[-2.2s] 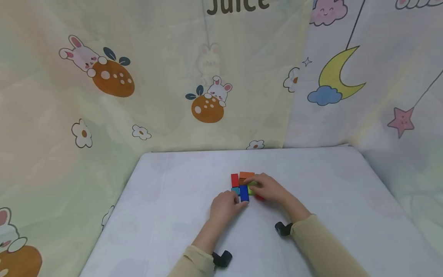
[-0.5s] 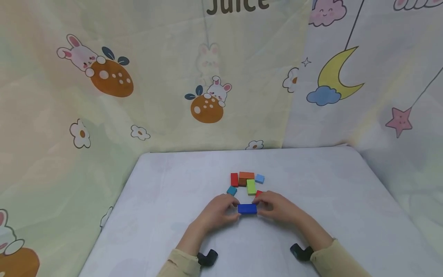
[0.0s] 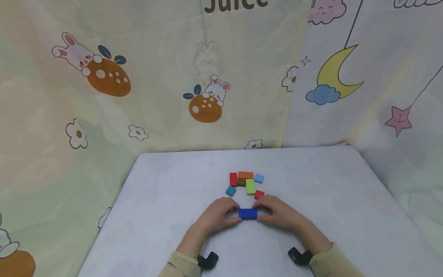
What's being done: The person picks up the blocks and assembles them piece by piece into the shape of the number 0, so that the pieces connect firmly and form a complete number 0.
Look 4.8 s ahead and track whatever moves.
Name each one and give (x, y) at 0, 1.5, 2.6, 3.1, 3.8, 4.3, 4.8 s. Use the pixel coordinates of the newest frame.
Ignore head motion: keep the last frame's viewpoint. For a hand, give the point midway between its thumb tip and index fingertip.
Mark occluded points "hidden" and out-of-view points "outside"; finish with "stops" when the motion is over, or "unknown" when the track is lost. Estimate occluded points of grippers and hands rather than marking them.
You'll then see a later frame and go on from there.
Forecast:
small red square block: (260, 195) (260, 195) (261, 206) stops
left hand: (243, 216) (243, 218) (243, 218) (243, 218) (242, 212) (230, 192) (231, 194)
right hand: (256, 215) (264, 199) (265, 209) stops

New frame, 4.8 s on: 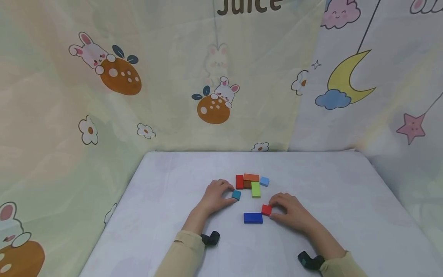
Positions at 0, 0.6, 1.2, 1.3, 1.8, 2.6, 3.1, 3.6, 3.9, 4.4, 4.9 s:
teal square block: (236, 195) (234, 196) (236, 209) stops
left hand: (237, 196) (234, 199) (237, 213) stops
right hand: (271, 213) (270, 213) (270, 213) (270, 213) (270, 213) (270, 213) (270, 212) (269, 202) (264, 192) (258, 189) (258, 190)

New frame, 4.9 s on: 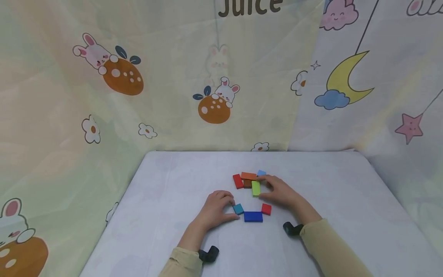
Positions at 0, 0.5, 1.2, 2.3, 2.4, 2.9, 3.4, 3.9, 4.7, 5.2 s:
lime green rectangular block: (256, 189) (260, 189) (266, 193) stops
left hand: (239, 214) (239, 214) (239, 213) (239, 214) (239, 214) (239, 214) (238, 202) (236, 183) stops
right hand: (258, 189) (263, 191) (269, 195) stops

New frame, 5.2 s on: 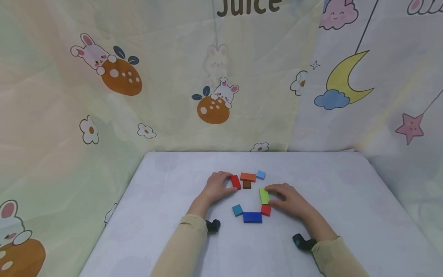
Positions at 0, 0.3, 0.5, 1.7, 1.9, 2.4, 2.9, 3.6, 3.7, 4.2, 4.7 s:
red rectangular block: (236, 182) (236, 188) (236, 191) (236, 195) stops
left hand: (236, 183) (237, 188) (237, 192) (238, 194) (238, 195) (240, 201) stops

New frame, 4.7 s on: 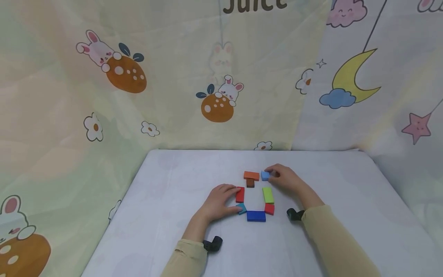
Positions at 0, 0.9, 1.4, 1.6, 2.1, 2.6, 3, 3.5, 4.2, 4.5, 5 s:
right hand: (268, 176) (268, 181) (268, 181) (267, 181) (270, 183) (271, 187) stops

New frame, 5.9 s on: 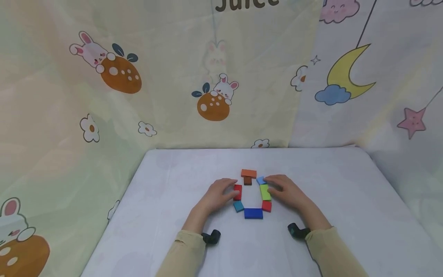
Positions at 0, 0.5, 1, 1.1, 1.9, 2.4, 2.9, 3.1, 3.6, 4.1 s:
left hand: (240, 188) (250, 182) (252, 179) (252, 179) (245, 173) (243, 176) (241, 178) (241, 178) (241, 178) (242, 186)

